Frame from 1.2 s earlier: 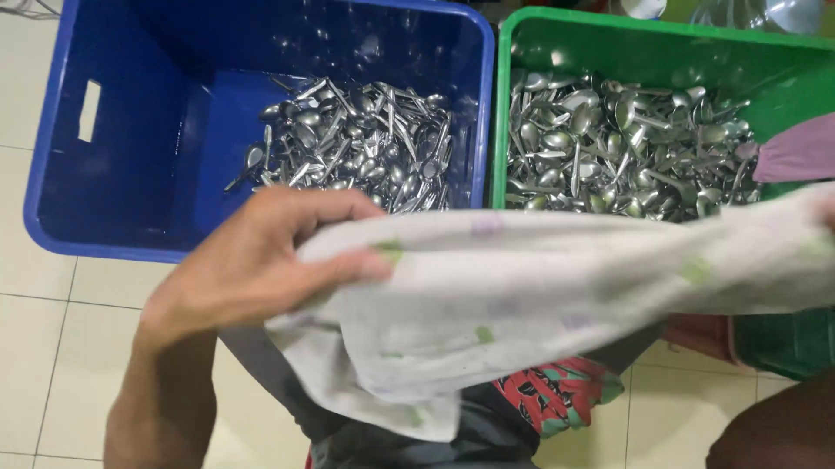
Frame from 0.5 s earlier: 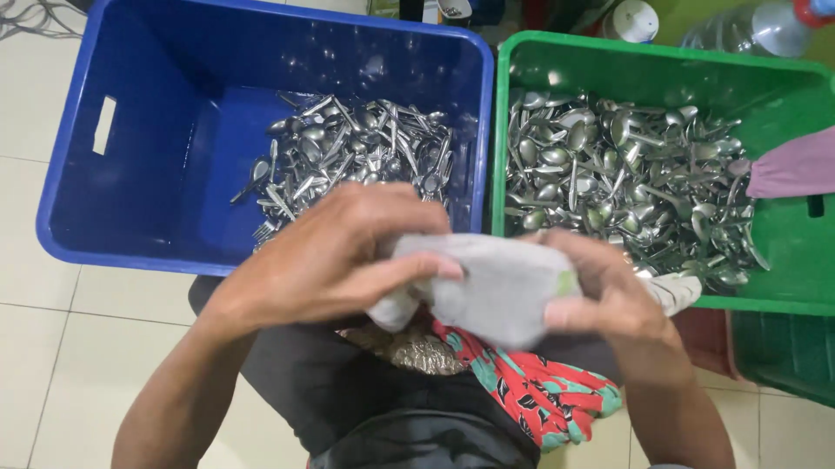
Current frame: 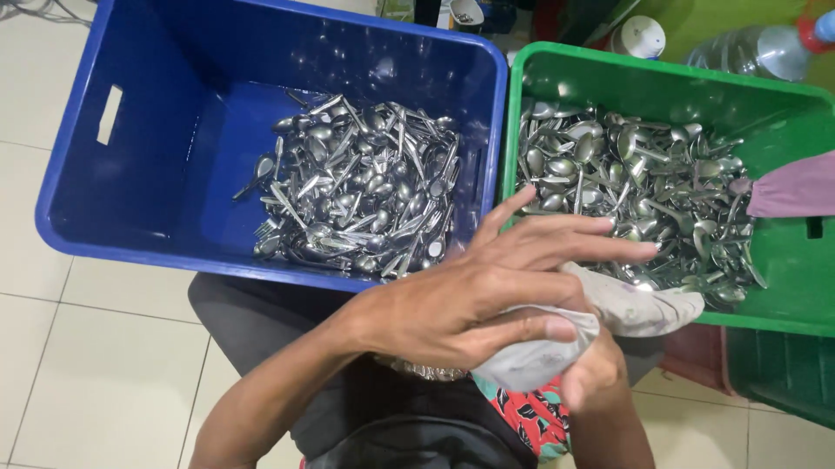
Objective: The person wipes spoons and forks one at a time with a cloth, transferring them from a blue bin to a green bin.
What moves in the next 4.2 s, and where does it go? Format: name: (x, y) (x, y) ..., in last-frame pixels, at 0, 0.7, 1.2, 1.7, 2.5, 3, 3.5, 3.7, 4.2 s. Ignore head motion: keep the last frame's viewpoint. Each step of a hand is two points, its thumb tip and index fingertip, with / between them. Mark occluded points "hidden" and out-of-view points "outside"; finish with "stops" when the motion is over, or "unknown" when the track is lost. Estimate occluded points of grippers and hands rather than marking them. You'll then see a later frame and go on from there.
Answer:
white floral cloth: (574, 326) (545, 222) (554, 255) (562, 257) (547, 253) (542, 254) (544, 253) (539, 254) (547, 260)
large metal spoon: hidden hidden hidden hidden (406, 138) (395, 154) (392, 153) (393, 141) (389, 161)
left hand: (567, 334)/(570, 324) (547, 364)/(539, 354) (410, 195)/(403, 188) (431, 198)/(421, 193) (371, 161)/(374, 175) (375, 165)/(382, 179) (373, 165)/(377, 178) (364, 160)/(375, 168) (357, 171)/(360, 181)
right hand: (560, 366)/(533, 302) (648, 83)/(590, 101) (503, 111)/(493, 115) (495, 111)/(484, 112) (390, 160)/(395, 157) (422, 135)/(421, 135) (419, 141)/(421, 142) (446, 130)/(446, 132) (459, 127)/(451, 127)

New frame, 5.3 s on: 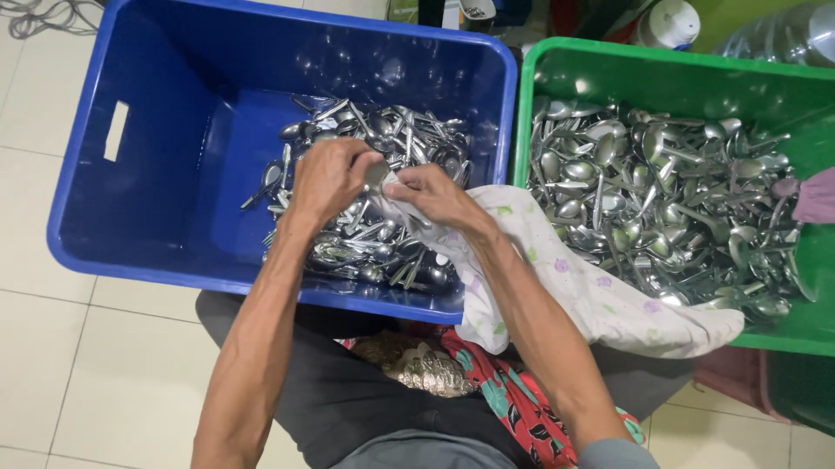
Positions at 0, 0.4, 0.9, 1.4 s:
large metal spoon: (380, 173) (393, 130) (396, 124) (373, 153)
left hand: (373, 151)/(370, 156) (383, 173)/(365, 171) (406, 181)/(403, 187) (366, 169)/(385, 180)
right hand: (390, 190)/(391, 203) (408, 172)/(411, 188) (413, 159)/(411, 172) (419, 167)/(424, 156)

